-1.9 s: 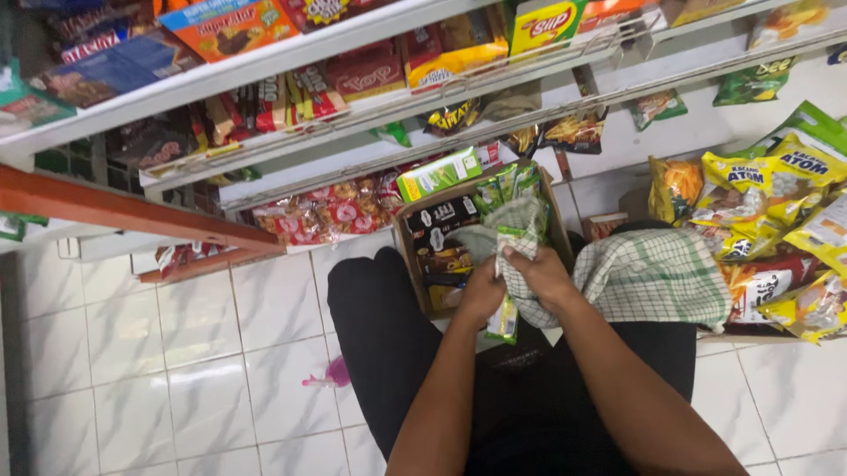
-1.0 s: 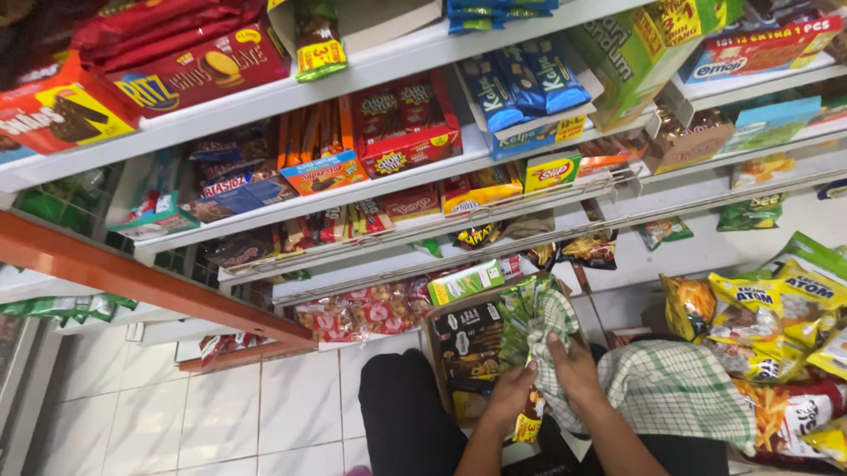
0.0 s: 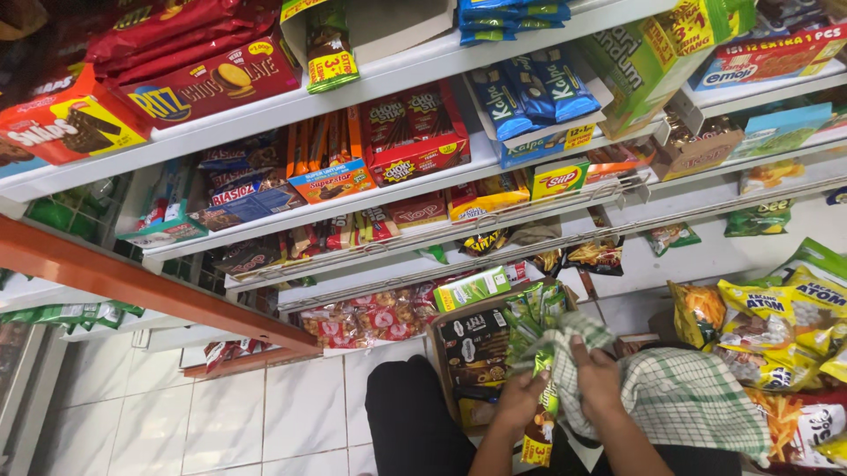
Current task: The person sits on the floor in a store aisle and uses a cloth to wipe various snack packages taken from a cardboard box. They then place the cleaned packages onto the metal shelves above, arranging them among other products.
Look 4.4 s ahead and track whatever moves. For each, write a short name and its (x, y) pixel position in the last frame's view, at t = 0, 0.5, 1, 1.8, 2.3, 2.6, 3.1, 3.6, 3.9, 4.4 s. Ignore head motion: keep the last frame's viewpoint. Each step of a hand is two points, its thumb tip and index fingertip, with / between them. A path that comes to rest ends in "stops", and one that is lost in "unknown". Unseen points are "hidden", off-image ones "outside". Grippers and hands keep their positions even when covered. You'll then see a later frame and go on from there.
green and yellow Sari Gandum snack pack: (541, 410) (543, 416) (532, 405) (492, 381) (506, 392) (470, 379) (521, 417) (525, 426) (536, 434) (531, 435)
white and green checked cloth: (664, 397) (654, 395) (655, 397) (647, 402) (646, 399) (646, 401) (651, 396) (650, 398) (652, 399) (645, 399)
left hand: (546, 372)/(554, 377) (539, 377)/(543, 370) (518, 366)/(521, 360) (476, 349)/(483, 341) (494, 350)/(502, 343) (441, 347)/(447, 338) (515, 354)/(524, 354) (521, 364)/(530, 360) (522, 367)/(530, 360) (490, 354)/(503, 350)
right hand: (575, 339)/(569, 355) (546, 352)/(542, 369) (534, 372)/(538, 365) (518, 414)/(513, 400) (523, 399)/(535, 398) (523, 423)/(513, 407) (533, 363)/(534, 375) (530, 367)/(535, 391) (529, 370)/(537, 388) (520, 395)/(523, 396)

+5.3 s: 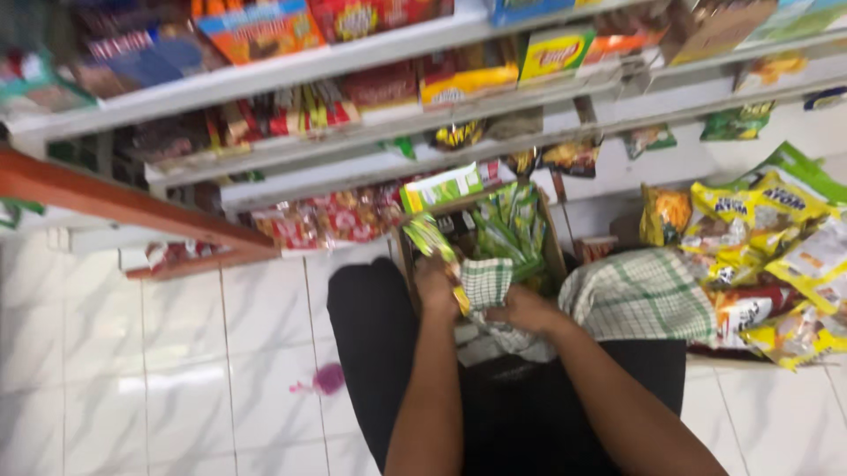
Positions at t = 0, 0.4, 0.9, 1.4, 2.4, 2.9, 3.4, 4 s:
green and yellow Sari Gandum snack pack: (438, 258) (415, 256) (438, 257) (422, 262) (466, 261) (455, 263) (441, 252) (425, 259)
black handheld barcode scanner: hidden hidden hidden hidden (509, 254) (512, 253) (486, 284) (501, 279)
left hand: (436, 252)/(442, 253) (398, 242)/(409, 238) (433, 240)/(433, 242) (429, 252)/(419, 257) (460, 241)/(480, 239) (440, 243)/(463, 239) (439, 235)/(447, 226) (411, 239)/(428, 235)
right hand: (489, 316)/(485, 303) (504, 349)/(516, 330) (467, 293)/(471, 283) (465, 311)/(470, 300) (527, 241)/(530, 219) (500, 268)/(500, 243) (503, 310)/(505, 286) (513, 304)/(515, 288)

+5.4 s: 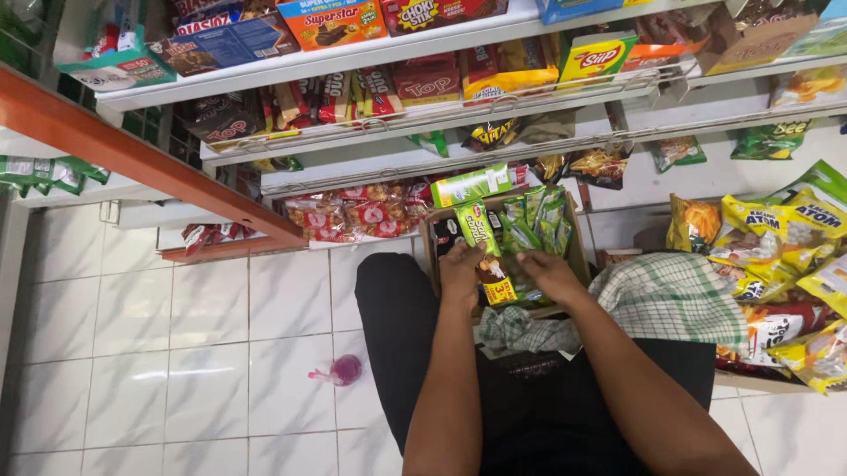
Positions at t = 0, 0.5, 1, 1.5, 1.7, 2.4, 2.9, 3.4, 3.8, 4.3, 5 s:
green and yellow Sari Gandum snack pack: (484, 251) (502, 254) outside outside outside outside outside outside hidden hidden hidden
left hand: (484, 245)/(481, 245) (480, 240)/(485, 240) (482, 173)/(486, 171) outside outside outside outside outside (501, 268)/(500, 269) (474, 272)/(476, 271) (487, 279)/(487, 278)
right hand: (519, 259)/(517, 266) (515, 272)/(516, 261) (615, 8)/outside outside outside outside outside outside (509, 294)/(503, 287) (506, 289)/(513, 291) (517, 222)/(522, 211)

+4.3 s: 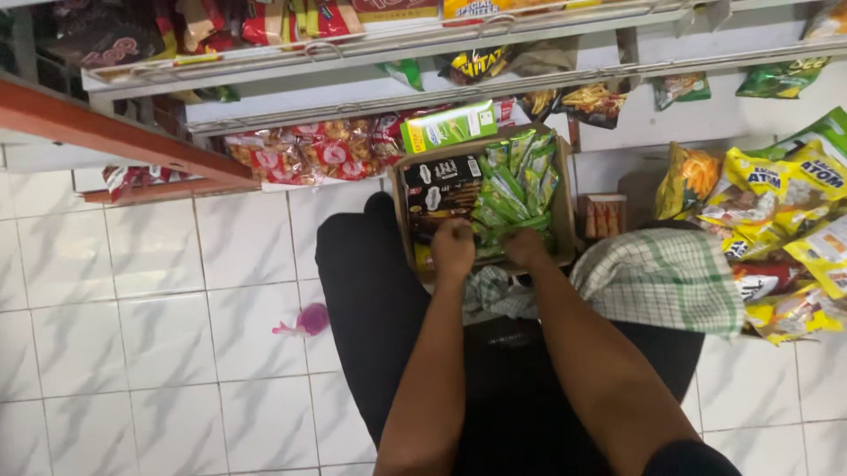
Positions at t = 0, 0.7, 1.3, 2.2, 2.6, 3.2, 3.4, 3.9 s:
green and yellow Sari Gandum snack pack: hidden hidden (454, 211) (475, 219) (482, 222) (470, 218) (470, 217) (460, 187)
white and green checked cloth: (635, 280) (635, 280) (635, 280) (642, 280) (648, 279) (647, 288) (648, 289) (634, 193)
left hand: (465, 226)/(467, 224) (479, 233)/(479, 232) (464, 203)/(468, 201) (494, 227)/(493, 220) (502, 233)/(497, 227) (489, 231)/(488, 224) (495, 231)/(491, 224) (500, 198)/(495, 183)
right hand: (497, 239)/(505, 240) (514, 164)/(521, 150) (515, 265)/(511, 230) (519, 219)/(524, 210) (542, 203)/(534, 210) (505, 244)/(509, 237) (506, 244)/(516, 244) (665, 39)/(661, 49)

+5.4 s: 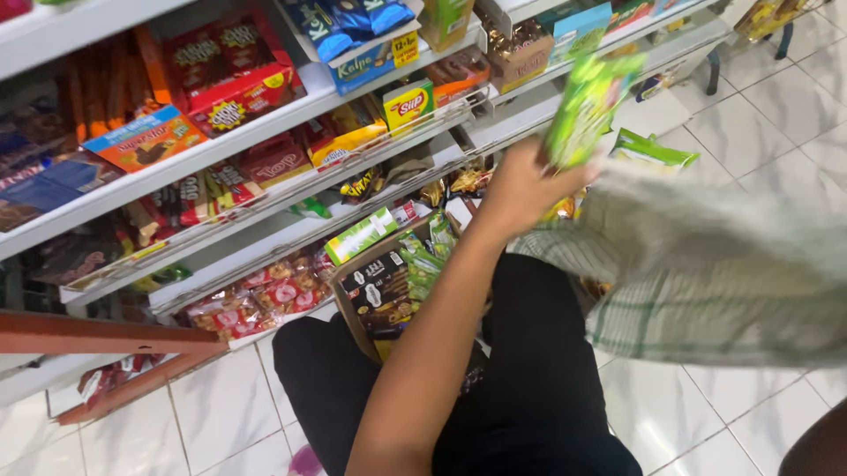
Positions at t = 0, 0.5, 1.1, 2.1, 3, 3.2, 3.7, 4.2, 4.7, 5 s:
green and yellow Sari Gandum snack pack: (585, 112) (415, 257) (385, 274) (418, 290) stops
white and green checked cloth: (701, 271) (520, 320) (480, 293) (506, 299) (518, 289) (512, 291) (509, 288) (514, 288) (520, 290) (512, 290)
left hand: (591, 176)/(584, 156) (437, 271)/(437, 263) (369, 274)/(395, 268) (413, 277)/(404, 263) (429, 287)/(422, 268) (426, 287)/(429, 279) (427, 291)/(431, 283) (424, 286)/(430, 287) (426, 282)/(434, 284) (416, 280)/(429, 281)
right hand: (777, 318)/(781, 284) (471, 282)/(477, 279) (396, 296)/(390, 277) (421, 278)/(415, 283) (446, 247)/(437, 252) (431, 258)/(425, 259) (423, 258)/(421, 260) (432, 256)/(426, 263) (442, 249)/(437, 257) (427, 258)/(422, 261)

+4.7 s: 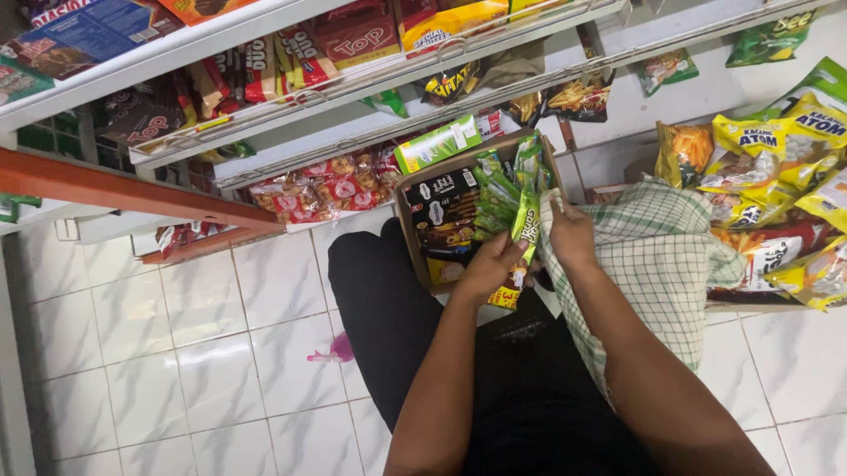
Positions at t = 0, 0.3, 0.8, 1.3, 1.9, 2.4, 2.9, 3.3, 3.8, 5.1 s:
green and yellow Sari Gandum snack pack: (520, 250) (510, 248) (500, 239) (465, 223) (501, 232) (465, 216) (474, 215) (443, 217) (483, 235) (481, 232)
white and green checked cloth: (638, 275) (633, 276) (618, 280) (616, 286) (618, 275) (607, 291) (609, 287) (607, 289) (623, 283) (612, 283)
left hand: (527, 241)/(535, 243) (513, 231)/(527, 235) (492, 220)/(509, 218) (449, 212)/(467, 202) (485, 216)/(515, 221) (441, 206)/(474, 194) (456, 213)/(488, 198) (420, 206)/(442, 195) (478, 215)/(487, 211) (467, 214)/(483, 211)
right hand: (553, 201)/(542, 207) (534, 209)/(525, 210) (510, 222)/(505, 225) (492, 260)/(489, 256) (531, 222)/(529, 210) (475, 276)/(479, 230) (479, 262)/(486, 216) (479, 276)/(480, 247) (538, 208)/(535, 225) (501, 235)/(497, 241)

